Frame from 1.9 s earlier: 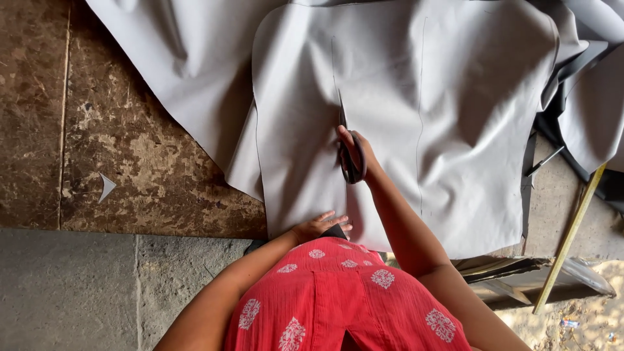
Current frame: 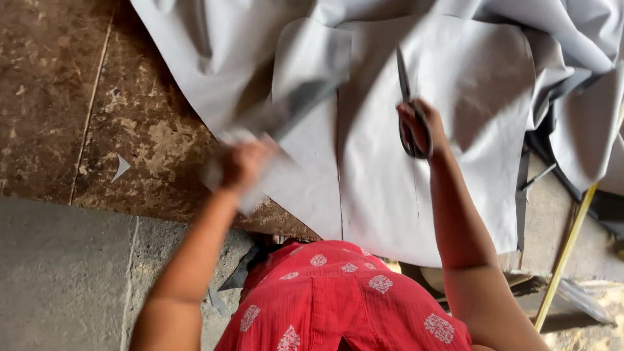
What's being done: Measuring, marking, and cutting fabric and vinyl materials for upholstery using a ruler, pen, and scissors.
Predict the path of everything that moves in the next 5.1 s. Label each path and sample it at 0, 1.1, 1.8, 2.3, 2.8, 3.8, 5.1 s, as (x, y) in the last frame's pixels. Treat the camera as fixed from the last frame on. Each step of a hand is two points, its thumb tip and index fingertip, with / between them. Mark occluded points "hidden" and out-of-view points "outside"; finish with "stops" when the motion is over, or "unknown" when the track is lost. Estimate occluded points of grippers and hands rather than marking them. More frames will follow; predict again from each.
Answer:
dark-handled scissors: (409, 112) (402, 283) (372, 283) (363, 289) (355, 277) (350, 273) (348, 254)
grey and black vinyl panel: (283, 122) (194, 66) stops
grey and black vinyl panel: (378, 146) (361, 142) (355, 162) (349, 166) (346, 169) (344, 176) (330, 177)
grey and black vinyl panel: (483, 137) (432, 177) (423, 189) stops
left hand: (237, 143)/(248, 149) (329, 91)/(326, 74) (349, 246)/(357, 225) (351, 236)/(356, 229) (343, 246)/(348, 243) (344, 260)/(343, 258) (328, 268)/(342, 248)
right hand: (398, 105)/(402, 117) (392, 281)/(391, 279) (367, 278)/(361, 287) (359, 285)/(349, 293) (351, 268)/(345, 273) (349, 262)/(342, 269) (346, 241)/(342, 249)

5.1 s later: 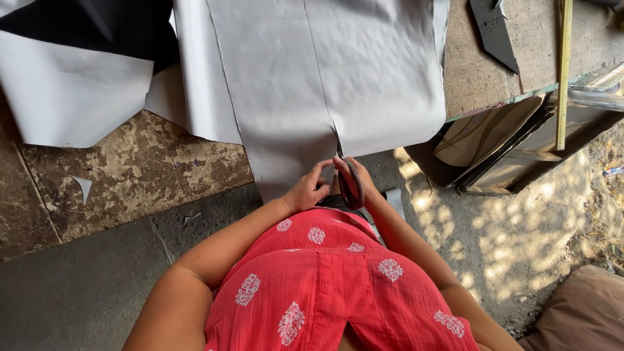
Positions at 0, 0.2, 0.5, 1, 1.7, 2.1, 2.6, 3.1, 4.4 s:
dark-handled scissors: (344, 168) (342, 163) (340, 155) (336, 140) (328, 105) (326, 103) (328, 102) (325, 79) (312, 8)
grey and black vinyl panel: (275, 93) (275, 93) (277, 95) (275, 89) (273, 88) (272, 83) (270, 89) (279, 88) (283, 77)
left hand: (330, 189)/(335, 164) (333, 190)/(333, 161) (328, 198)/(334, 173) (319, 202)/(330, 178) (307, 207)/(326, 192) (315, 163)/(321, 159) (325, 177)/(333, 172) (329, 180)/(341, 172) (332, 169)/(344, 159)
right hand: (335, 156)/(337, 167) (331, 152)/(333, 164) (330, 144)/(332, 158) (327, 125)/(330, 144) (313, 88)/(319, 115) (311, 88)/(317, 111) (314, 89)/(322, 112) (314, 67)/(323, 89) outside/(308, 18)

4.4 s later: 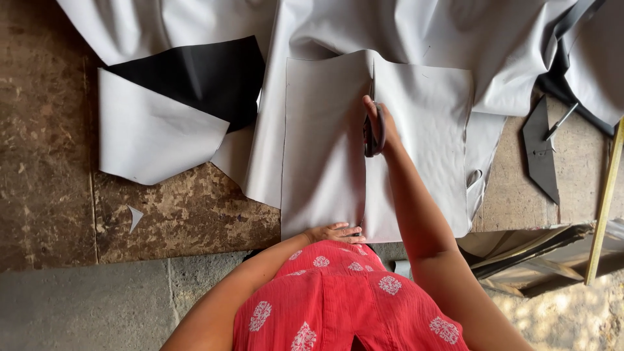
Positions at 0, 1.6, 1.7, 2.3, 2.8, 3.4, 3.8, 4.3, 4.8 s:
dark-handled scissors: (372, 115) hidden (516, 152) (482, 158) stops
grey and black vinyl panel: (325, 146) (22, 101) (79, 102) stops
grey and black vinyl panel: (426, 146) (426, 146) (426, 146) (399, 152) (409, 196) outside outside outside outside
left hand: (352, 250)/(366, 245) (131, 82)/(113, 43) (190, 110)/(184, 83) (351, 190)/(352, 179) (337, 165)/(316, 143) outside/(342, 284) outside/(288, 331) outside outside/(314, 350)
right hand: (363, 95)/(364, 115) (506, 157)/(514, 160) (498, 155)/(514, 153) (429, 89)/(452, 87) (412, 172)/(422, 171) outside outside outside outside

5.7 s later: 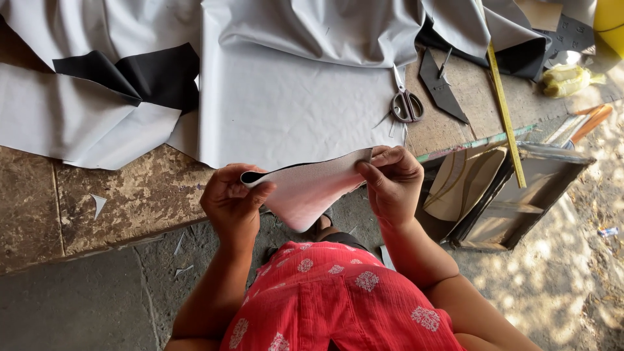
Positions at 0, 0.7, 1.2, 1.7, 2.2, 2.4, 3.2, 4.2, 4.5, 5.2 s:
dark-handled scissors: (405, 98) (405, 98) (405, 98) (394, 106) (363, 119) (358, 119) (379, 115) (394, 98) (405, 87) (405, 87)
grey and black vinyl panel: (310, 187) (316, 136) (325, 130) (329, 142) (328, 147) (329, 151) (263, 80) (337, 66) (318, 66) (330, 80)
left hand: (275, 185)/(252, 174) (269, 94)/(267, 92) (312, 73)/(313, 74) (326, 86)/(326, 89) (320, 98)/(320, 100) (320, 103)/(322, 100) outside (332, 103)/outside (341, 72)/(337, 28) (332, 62)/(371, 57)
right hand: (360, 166)/(374, 168) (378, 95)/(390, 93) (378, 106)/(382, 93) (387, 121)/(404, 106) (351, 137)/(354, 108) (347, 144)/(354, 110) (355, 133)/(370, 140) (342, 88)/(322, 59) (349, 75)/(340, 46) (385, 81)/(380, 77)

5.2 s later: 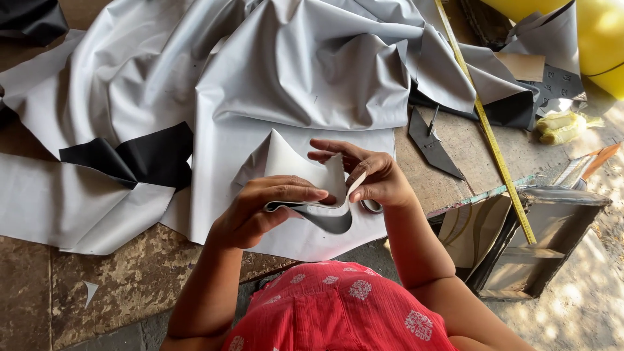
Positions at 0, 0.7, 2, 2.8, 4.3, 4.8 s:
dark-handled scissors: (371, 204) hidden hidden hidden (369, 185) (333, 196)
grey and black vinyl panel: (302, 185) (284, 175) (284, 158) (279, 156) (319, 181) (303, 202)
left hand: (284, 208)/(326, 194) (252, 184)/(230, 170) (244, 153)/(237, 153) (234, 147)/(226, 139) (332, 160)/(332, 163) (304, 192)/(305, 192)
right hand: (348, 201)/(344, 196) (330, 165)/(337, 165) (334, 134)/(334, 129) (323, 129)/(330, 117) (375, 203)/(382, 178) (326, 222)/(337, 187)

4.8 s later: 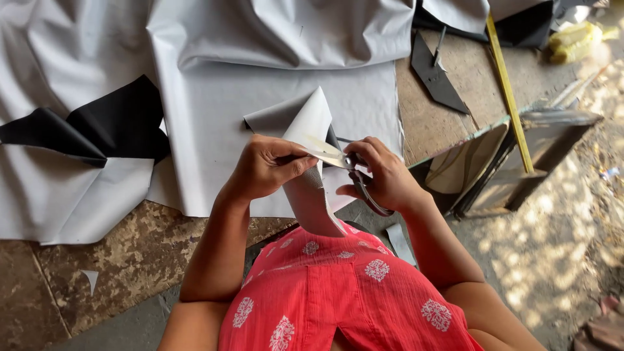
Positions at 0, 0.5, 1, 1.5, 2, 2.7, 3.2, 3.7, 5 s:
dark-handled scissors: (351, 166) (326, 188) (408, 109) (475, 79) (481, 86) stops
long yellow ruler: (503, 73) (503, 73) (503, 73) (503, 73) (503, 73) outside (608, 79) (362, 116) (290, 119)
slim pen: (439, 46) (439, 46) (439, 46) (439, 46) (441, 28) (544, 59) (502, 107) (455, 161) hidden
grey and black vinyl panel: (307, 166) (304, 174) (248, 64) (165, 97) (230, 101) (242, 112) (326, 133) (319, 137) (279, 133)
large grey vinyl sheet: (249, 59) (249, 59) (249, 59) (249, 59) (249, 59) (249, 59) (249, 59) (249, 53) (281, 59)
left hand: (314, 162)/(315, 161) (300, 176)/(305, 170) (148, 5)/(151, 1) (304, 150)/(294, 148) (317, 171)/(320, 139) (336, 147)/(334, 140) (261, 128)/(248, 118) (140, 102)/(135, 106) (186, 140)/(176, 142)
right hand: (339, 190)/(348, 148) (324, 205)/(339, 167) (381, 121)/(396, 108) (461, 88)/(476, 86) (428, 51)/(431, 44) (516, 85)/(527, 83) (572, 122)/(591, 126) (455, 180)/(459, 169) outside

